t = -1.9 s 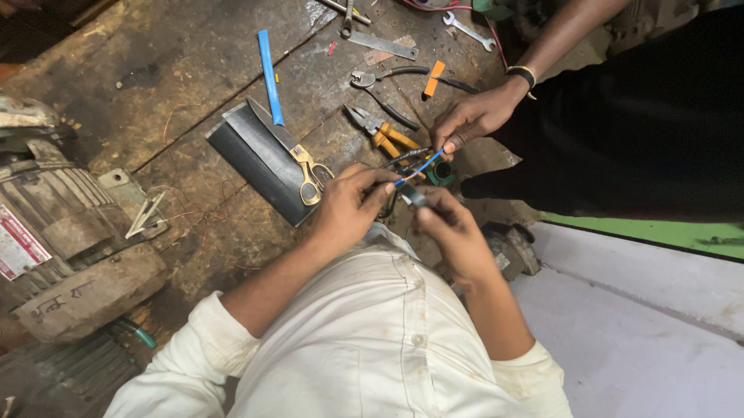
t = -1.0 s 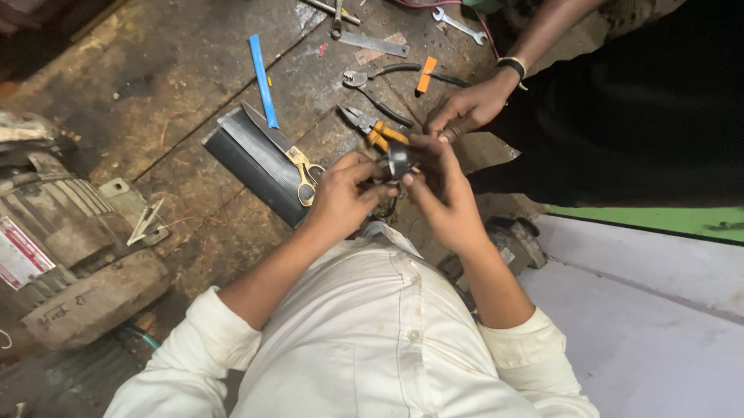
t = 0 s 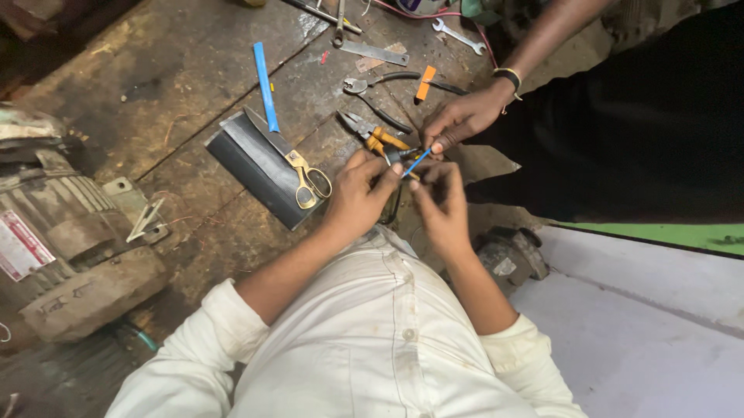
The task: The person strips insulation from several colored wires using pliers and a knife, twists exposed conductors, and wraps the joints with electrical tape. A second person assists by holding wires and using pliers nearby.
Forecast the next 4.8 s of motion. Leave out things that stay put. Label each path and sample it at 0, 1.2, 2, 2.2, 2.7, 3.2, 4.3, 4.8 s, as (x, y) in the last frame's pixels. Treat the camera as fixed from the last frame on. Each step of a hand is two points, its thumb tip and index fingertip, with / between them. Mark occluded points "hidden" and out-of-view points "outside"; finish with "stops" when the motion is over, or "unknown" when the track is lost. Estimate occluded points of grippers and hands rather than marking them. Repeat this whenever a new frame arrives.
black electrical tape roll: (395, 160) (397, 161) (375, 144) (396, 155) (375, 139) (387, 165) hidden hidden
cable with blue, yellow and red wires: (407, 171) (394, 162) (409, 158) (403, 147) (410, 160) (415, 164) (403, 156) (396, 162)
left hand: (399, 170)/(389, 173) (379, 173)/(374, 157) (379, 157)/(368, 148) (378, 158)/(373, 146) (385, 168)/(370, 162) (384, 156)/(364, 154) (386, 151)/(382, 153) (378, 158)/(376, 168)
right hand: (411, 179)/(428, 172) (417, 160)/(421, 148) (383, 165)/(383, 153) (418, 145)/(406, 151) (399, 153)/(387, 142) (387, 167)/(382, 167) (459, 213)/(437, 208) (430, 104)/(447, 80)

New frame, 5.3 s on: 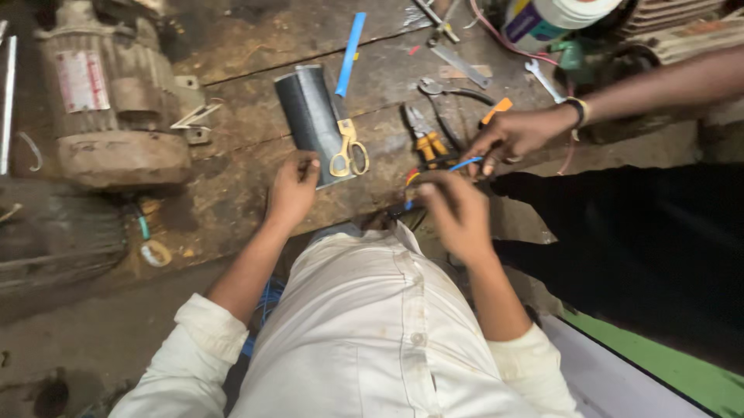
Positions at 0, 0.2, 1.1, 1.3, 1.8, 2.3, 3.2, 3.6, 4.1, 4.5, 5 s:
brass-handled scissors: (345, 128) (345, 128) (399, 222) (382, 246) (361, 216) (363, 195) (360, 183) (363, 172) (379, 190) (364, 175) (334, 127)
folded black insulation sheet: (312, 123) (311, 122) (372, 119) (373, 120) (370, 104) (366, 104) (362, 115) (360, 116) (340, 104) (316, 91) (313, 96)
left hand: (320, 155)/(315, 150) (328, 160)/(318, 146) (376, 151)/(376, 139) (380, 157)/(381, 145) (381, 144)/(381, 131) (374, 141)/(376, 127) (370, 140)/(368, 120) (369, 141)/(370, 122) (336, 127)/(335, 106) (302, 107)/(293, 86) (288, 113)/(283, 97)
right hand: (426, 188)/(424, 179) (341, 177)/(346, 154) (390, 254)/(397, 262) (392, 273)/(390, 262) (367, 235)/(348, 244) (356, 207)/(348, 225) (347, 197)/(345, 215) (347, 177)/(344, 196) (368, 226)/(400, 211) (356, 209)/(385, 190) (351, 145)/(354, 139)

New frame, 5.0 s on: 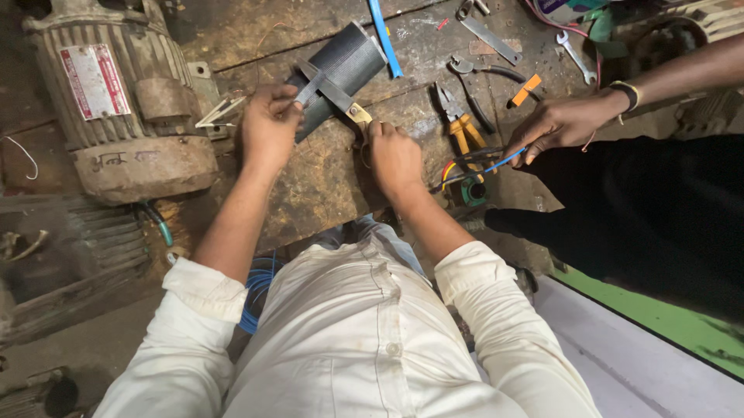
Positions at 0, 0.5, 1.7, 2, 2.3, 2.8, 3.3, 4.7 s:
brass-handled scissors: (353, 110) (339, 88) stops
narrow dark insulation strip: hidden hidden (485, 187) (486, 189) (487, 196) (492, 204) (485, 202) (485, 192)
cable with blue, yellow and red wires: (471, 174) (471, 174) (482, 171) (479, 169) (480, 171) stops
left hand: (302, 96)/(295, 78) (369, 185)/(374, 171) (483, 193)/(481, 191) (483, 193)/(481, 189) (484, 197)/(476, 194) (486, 205)/(485, 195) (447, 200)/(449, 190) (477, 210)/(476, 195)
right hand: (369, 128)/(372, 120) (393, 183)/(418, 140) (490, 202)/(492, 187) (494, 205)/(495, 189) (491, 208)/(494, 191) (492, 209)/(502, 196) (516, 210)/(516, 212) (490, 223)/(504, 198)

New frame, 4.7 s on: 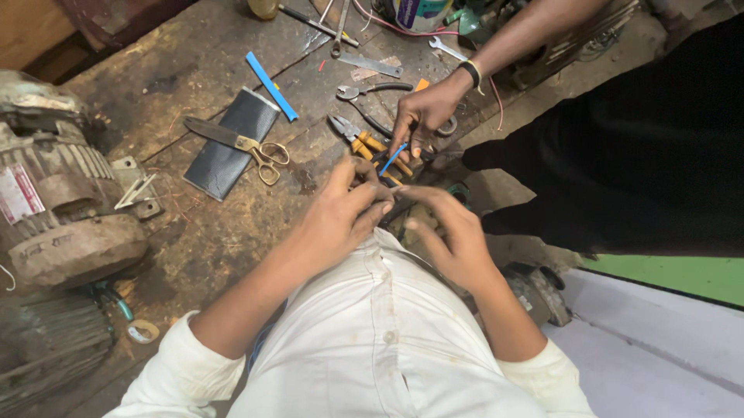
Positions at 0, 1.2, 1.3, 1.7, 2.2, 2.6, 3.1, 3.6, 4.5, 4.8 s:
narrow dark insulation strip: (392, 193) (444, 213) (439, 216) (436, 220) (393, 212) (394, 211) (388, 204) (382, 197) hidden hidden
cable with blue, yellow and red wires: (381, 178) (392, 186) (392, 183) (394, 185) (396, 189) (395, 189) (393, 188) (375, 186) (387, 203) (383, 191)
left hand: (387, 212)/(384, 198) (363, 206)/(369, 190) (360, 204)/(362, 189) (367, 198)/(373, 195) (369, 201)/(366, 187) (370, 205)/(372, 194) (370, 202)/(374, 193) (367, 205)/(370, 190) (377, 213)/(379, 198) (372, 205)/(377, 188)
right hand: (410, 221)/(413, 194) (458, 182)/(447, 177) (453, 188)/(442, 180) (444, 194)/(439, 189) (387, 213)/(384, 209) (386, 209)/(384, 209) (404, 195)/(407, 184) (394, 189)/(394, 176) (396, 220)/(384, 186) (399, 215)/(388, 189)

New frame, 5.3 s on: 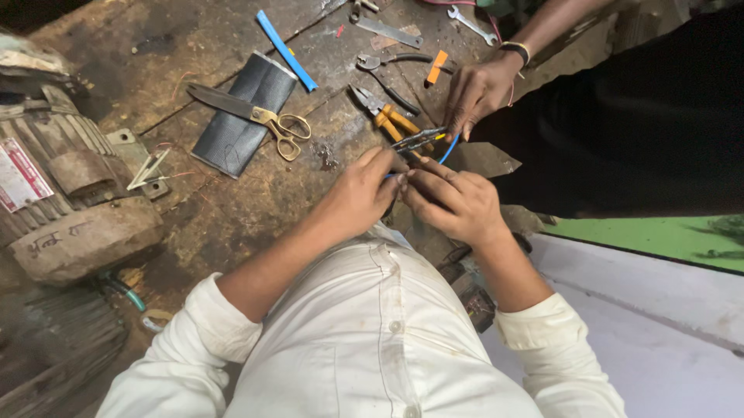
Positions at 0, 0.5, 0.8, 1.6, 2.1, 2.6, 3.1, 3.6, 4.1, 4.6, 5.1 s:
narrow dark insulation strip: hidden (419, 141) (408, 147) (433, 196) (421, 131) (416, 134) (410, 136) (410, 137) (409, 137) (420, 211) (403, 141)
left hand: (394, 180)/(396, 167) (404, 190)/(409, 166) (406, 183)/(409, 172) (397, 181)/(403, 162) (411, 178)/(415, 157) (409, 190)/(408, 177) (407, 187)/(403, 164) (408, 181)/(408, 166) (415, 188)/(410, 161) (406, 179)/(406, 168) (416, 180)/(409, 167)
right hand: (415, 191)/(410, 187) (418, 147)/(417, 131) (432, 190)/(431, 160) (428, 177)/(422, 163) (423, 140)/(427, 126) (423, 187)/(419, 187) (409, 140)/(413, 127) (423, 177)/(424, 162) (406, 140)/(412, 125) (423, 187)/(421, 186) (413, 144)/(423, 129)

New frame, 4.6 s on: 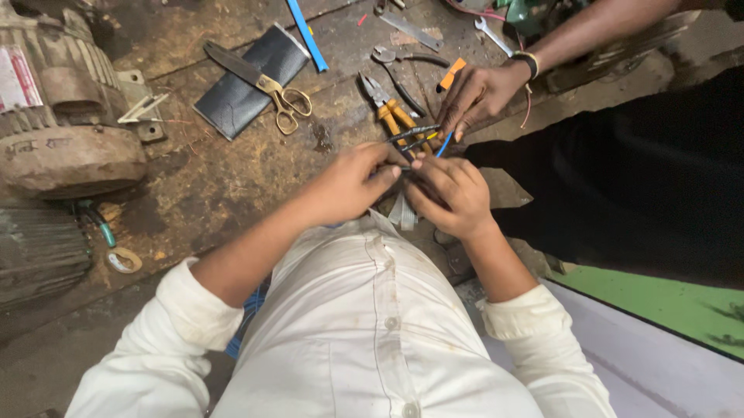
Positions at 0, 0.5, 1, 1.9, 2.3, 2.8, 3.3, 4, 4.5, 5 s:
narrow dark insulation strip: (402, 209) (400, 136) (405, 198) (405, 212) (405, 205) (405, 195) (392, 128) (402, 133) (406, 186) (422, 186)
left hand: (396, 175)/(399, 165) (406, 178)/(401, 163) (388, 183)/(390, 163) (392, 175)/(390, 163) (403, 180)/(395, 146) (398, 179)/(399, 170) (402, 186)/(402, 157) (392, 181)/(391, 167) (396, 178)/(390, 163) (388, 178)/(394, 156)
right hand: (411, 186)/(407, 182) (410, 141)/(421, 127) (417, 173)/(409, 167) (413, 186)/(407, 183) (400, 135)/(412, 123) (413, 187)/(410, 184) (401, 137)/(409, 125) (418, 150)/(414, 137) (424, 171)/(421, 146) (421, 166)/(418, 158)

